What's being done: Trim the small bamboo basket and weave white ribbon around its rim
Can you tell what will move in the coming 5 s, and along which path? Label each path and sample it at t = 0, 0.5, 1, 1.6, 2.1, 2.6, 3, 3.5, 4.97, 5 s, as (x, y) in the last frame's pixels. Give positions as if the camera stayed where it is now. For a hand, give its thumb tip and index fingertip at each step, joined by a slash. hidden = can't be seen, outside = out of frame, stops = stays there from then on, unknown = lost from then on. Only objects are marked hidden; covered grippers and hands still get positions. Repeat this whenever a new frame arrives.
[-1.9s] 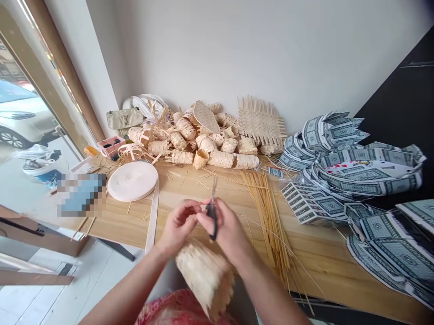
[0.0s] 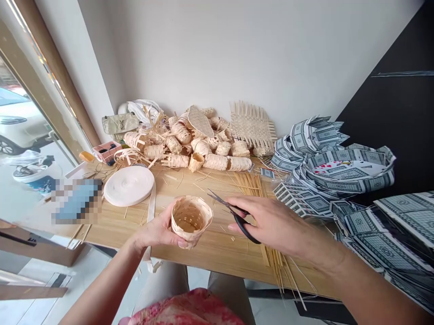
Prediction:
small woven bamboo basket: (191, 220) (190, 226) (190, 231) (191, 234) (192, 242) (195, 248) (193, 249) (195, 256) (190, 270) (190, 270)
black-handled scissors: (235, 215) (224, 218) (221, 219) (224, 223) (224, 229) (224, 234) (225, 234) (222, 239) (226, 246) (226, 246)
left hand: (186, 247)/(191, 200) (181, 256)/(189, 204) (179, 260)/(190, 207) (177, 264)/(191, 211) (178, 275)/(197, 219) (177, 285)/(202, 228) (166, 285)/(198, 236) (164, 291)/(201, 241) (158, 283)/(201, 258) (158, 280)/(200, 256)
right hand: (230, 224)/(225, 210) (233, 217)/(221, 212) (233, 218)/(220, 212) (236, 220)/(224, 217) (228, 232)/(228, 229) (234, 232)/(228, 232) (233, 231)/(226, 231) (234, 237)/(227, 237) (236, 242)/(229, 245) (234, 242)/(229, 245)

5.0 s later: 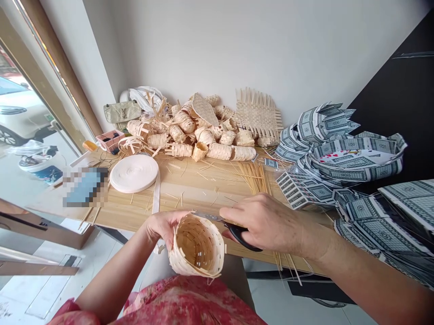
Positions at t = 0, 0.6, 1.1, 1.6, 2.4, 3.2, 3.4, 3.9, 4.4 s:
small woven bamboo basket: (197, 246) (200, 251) (196, 234) (203, 215) (201, 203) (207, 214) (206, 215) (206, 221) (209, 226)
black-handled scissors: (231, 227) (228, 227) (238, 203) (227, 193) (243, 198) (236, 204) (237, 204) (239, 208) (238, 211)
left hand: (168, 253)/(205, 235) (174, 250)/(214, 235) (175, 233)/(213, 215) (187, 204)/(205, 195) (201, 231)/(195, 182) (202, 244)/(207, 190) (198, 244)/(207, 191) (193, 251)/(210, 197) (191, 258)/(215, 206)
right hand: (239, 223)/(233, 226) (242, 226)/(233, 226) (221, 214)/(223, 204) (224, 203)/(221, 196) (246, 201)/(239, 196) (249, 203)/(241, 205) (249, 204)/(244, 207) (249, 206)/(243, 207) (252, 209)/(242, 211)

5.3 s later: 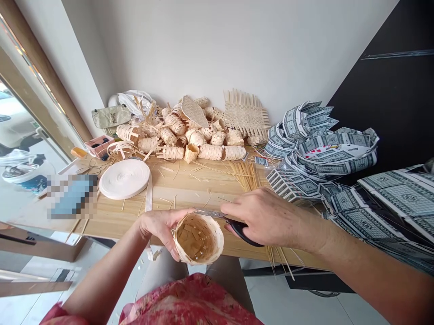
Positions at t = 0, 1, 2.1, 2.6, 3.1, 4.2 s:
small woven bamboo basket: (199, 238) (194, 223) (197, 228) (199, 233) (200, 241) (198, 243)
left hand: (171, 273)/(215, 225) (180, 252)/(198, 203) (183, 259)/(209, 209) (181, 267)/(211, 219) (172, 274)/(209, 219) (171, 275)/(219, 232)
right hand: (234, 218)/(235, 221) (233, 213)/(238, 219) (235, 215)/(238, 219) (235, 218)/(239, 222) (233, 229)/(235, 226) (230, 226)/(235, 229)

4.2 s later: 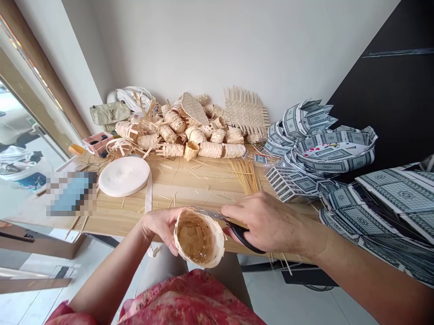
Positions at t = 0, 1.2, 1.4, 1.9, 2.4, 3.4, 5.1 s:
small woven bamboo basket: (199, 238) (218, 191) (215, 198) (197, 190) (195, 187) (189, 186) (183, 196)
black-handled scissors: (231, 225) (258, 189) (258, 188) (251, 207) (226, 204) (244, 194) (296, 212)
left hand: (172, 270)/(220, 228) (212, 200)/(205, 175) (220, 201)/(212, 179) (206, 194)/(197, 178) (204, 199)/(190, 170) (199, 197)/(179, 168) (186, 199)/(183, 182)
right hand: (231, 223)/(236, 225) (238, 186)/(227, 187) (239, 186)/(227, 191) (226, 208)/(227, 199) (222, 210)/(226, 205) (231, 202)/(237, 196) (292, 217)/(288, 210)

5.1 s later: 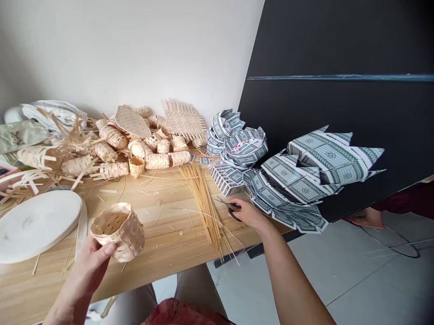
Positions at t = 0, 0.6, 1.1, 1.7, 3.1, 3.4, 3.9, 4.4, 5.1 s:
small woven bamboo basket: (119, 232) (120, 233) (121, 235) (144, 225) (142, 231) (144, 231) (141, 231) (148, 223) (148, 227)
left hand: (117, 237)/(121, 212) (92, 225)/(121, 206) (97, 229)/(110, 200) (129, 232)/(125, 206) (134, 237)/(125, 232) (138, 237)/(128, 232) (125, 234)/(116, 227) (122, 225)/(115, 221) (120, 223)/(117, 228)

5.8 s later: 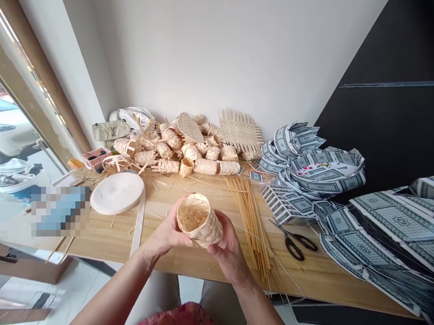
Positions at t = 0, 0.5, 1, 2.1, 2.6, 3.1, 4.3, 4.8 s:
small woven bamboo basket: (199, 220) (191, 220) (190, 225) (81, 257) (83, 261) (101, 224) (165, 211) (178, 208)
roll of white ribbon: (117, 192) (117, 192) (117, 192) (113, 195) (115, 195) (119, 196) (223, 195) (211, 202)
left hand: (191, 245)/(195, 196) (187, 239)/(190, 197) (193, 251)/(181, 200) (70, 265)/(86, 239) (66, 271)/(89, 238) (86, 219)/(101, 209) (170, 226)/(160, 194) (180, 222)/(173, 195)
right hand: (211, 246)/(211, 212) (192, 246)/(198, 210) (187, 246)/(196, 215) (131, 210)/(121, 200) (126, 195)/(126, 186) (133, 182)/(135, 183) (239, 197)/(242, 200) (223, 208)/(231, 195)

